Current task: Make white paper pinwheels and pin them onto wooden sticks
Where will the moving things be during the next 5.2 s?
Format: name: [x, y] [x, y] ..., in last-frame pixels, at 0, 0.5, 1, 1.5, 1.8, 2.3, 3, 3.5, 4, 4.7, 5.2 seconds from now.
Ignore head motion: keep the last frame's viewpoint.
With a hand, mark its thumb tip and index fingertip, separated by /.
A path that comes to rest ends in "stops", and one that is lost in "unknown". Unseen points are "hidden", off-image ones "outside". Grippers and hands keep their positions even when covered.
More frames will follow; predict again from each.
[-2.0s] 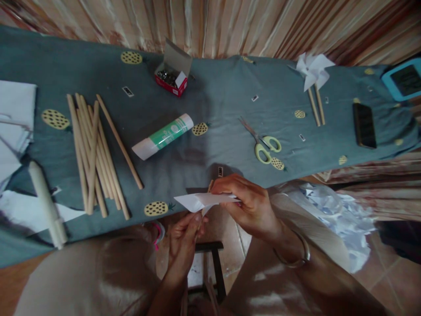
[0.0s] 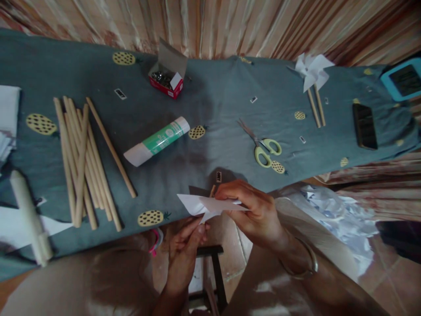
white paper pinwheel on a wooden stick: [208, 207] [208, 207] [208, 204] [208, 194] [209, 194] [207, 194] [207, 191] [209, 200] [207, 198] [207, 194] [206, 194]
left hand: [207, 225]/[205, 218] [207, 225]/[205, 219] [208, 226]/[207, 224] [211, 231]/[208, 219] [217, 242]/[211, 223] [219, 244]/[212, 226] [219, 241]/[213, 225] [217, 241]/[212, 225] [219, 248]/[214, 229] [216, 242]/[211, 223] [217, 241]/[212, 223]
right hand: [222, 202]/[215, 201] [221, 202]/[213, 202] [216, 197]/[214, 197] [211, 191]/[205, 184] [208, 192]/[207, 187] [206, 187]/[208, 182] [202, 188]/[207, 178] unknown

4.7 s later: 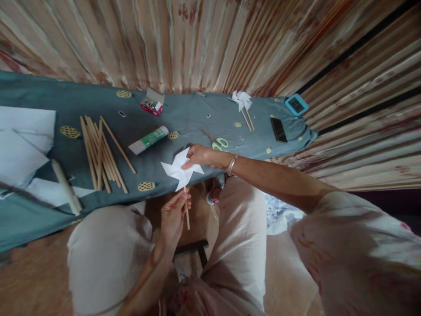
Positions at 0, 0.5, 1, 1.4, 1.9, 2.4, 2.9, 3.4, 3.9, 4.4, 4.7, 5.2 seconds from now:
white paper pinwheel on a wooden stick: [182, 170] [182, 170] [181, 173] [176, 168] [181, 154] [190, 133] [192, 131] [190, 130] [190, 131] [189, 133] [189, 133] [186, 129]
left hand: [189, 194]/[187, 190] [190, 194]/[188, 190] [188, 198]/[186, 194] [182, 195]/[182, 190] [186, 181]/[186, 177] [192, 159]/[192, 156] [192, 155]/[192, 153] [191, 152]/[190, 151] [191, 152]/[189, 152] [190, 157]/[189, 155] [190, 154]/[188, 153] [189, 151]/[186, 151]
right hand: [183, 171]/[185, 166] [181, 171]/[184, 166] [177, 174]/[182, 167] [171, 171]/[176, 163] [178, 155]/[182, 149] [188, 132]/[194, 130] [189, 130]/[196, 129] [188, 127]/[195, 127] [188, 129]/[192, 128] [187, 132]/[190, 131] [187, 131]/[190, 129] [189, 128]/[191, 130]

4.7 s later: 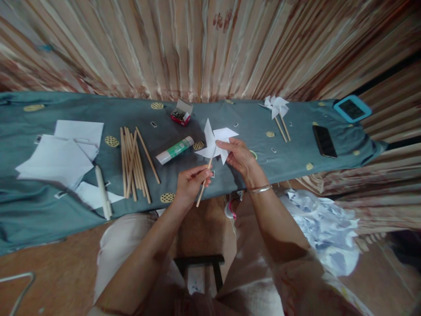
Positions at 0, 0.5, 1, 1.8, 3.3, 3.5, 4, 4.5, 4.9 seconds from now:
white paper pinwheel on a wooden stick: [215, 145] [213, 141] [211, 137] [209, 135] [225, 133] [224, 135] stops
left hand: [215, 169]/[213, 166] [214, 166]/[211, 164] [212, 163]/[208, 161] [209, 162]/[205, 159] [226, 162]/[219, 159] [224, 165]/[218, 161] stops
right hand: [214, 144]/[217, 140] [216, 140]/[217, 141] [221, 135]/[224, 140] [216, 139]/[220, 142] [261, 133]/[261, 138] [262, 128]/[261, 128] [239, 125]/[238, 128] [238, 129]/[241, 135] [239, 132]/[241, 137]

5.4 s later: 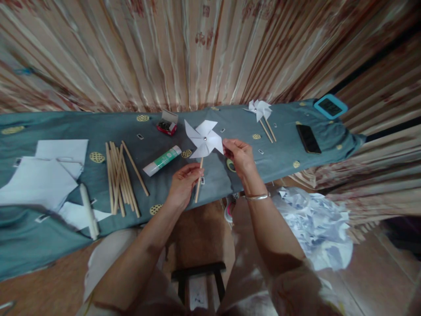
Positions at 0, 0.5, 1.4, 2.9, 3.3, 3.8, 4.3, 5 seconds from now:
right hand: [221, 140]/[225, 146] [217, 140]/[221, 152] [209, 148]/[214, 155] [225, 140]/[226, 145] [222, 142]/[225, 147] [219, 144]/[222, 150] [214, 147]/[217, 153] [208, 150]/[214, 155]

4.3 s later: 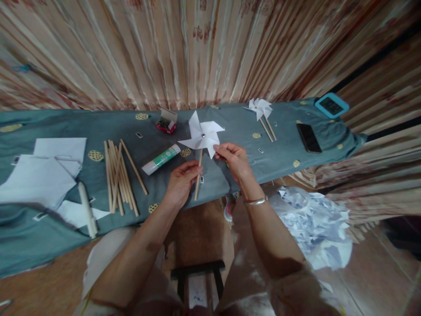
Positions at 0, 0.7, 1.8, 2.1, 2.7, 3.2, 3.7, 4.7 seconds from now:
right hand: [212, 146]/[216, 152] [206, 149]/[213, 154] [215, 143]/[217, 156] [230, 137]/[231, 143] [226, 139]/[229, 146] [221, 143]/[226, 147] [218, 144]/[223, 146] [214, 143]/[219, 147]

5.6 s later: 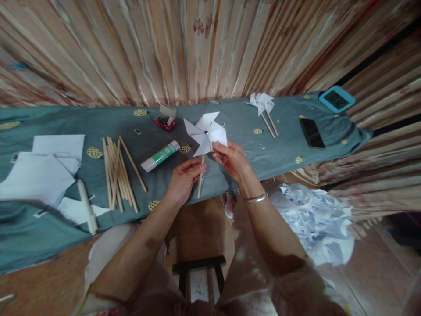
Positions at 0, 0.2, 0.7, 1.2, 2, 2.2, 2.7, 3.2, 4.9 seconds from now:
white paper pinwheel on a wooden stick: [206, 135] [206, 135] [201, 127] [179, 115] [252, 88] [260, 93] [251, 102] [252, 104] [245, 106]
left hand: [209, 166]/[204, 162] [209, 166]/[204, 162] [205, 163]/[201, 159] [195, 156]/[191, 153] [200, 159]/[196, 155] [200, 159]/[197, 156] stops
right hand: [209, 143]/[213, 144] [207, 144]/[211, 147] [204, 149]/[206, 153] [186, 171]/[193, 170] [248, 130]/[249, 134] [263, 125]/[266, 126] [261, 124]/[266, 123] [259, 127]/[266, 120] [192, 169]/[191, 158]

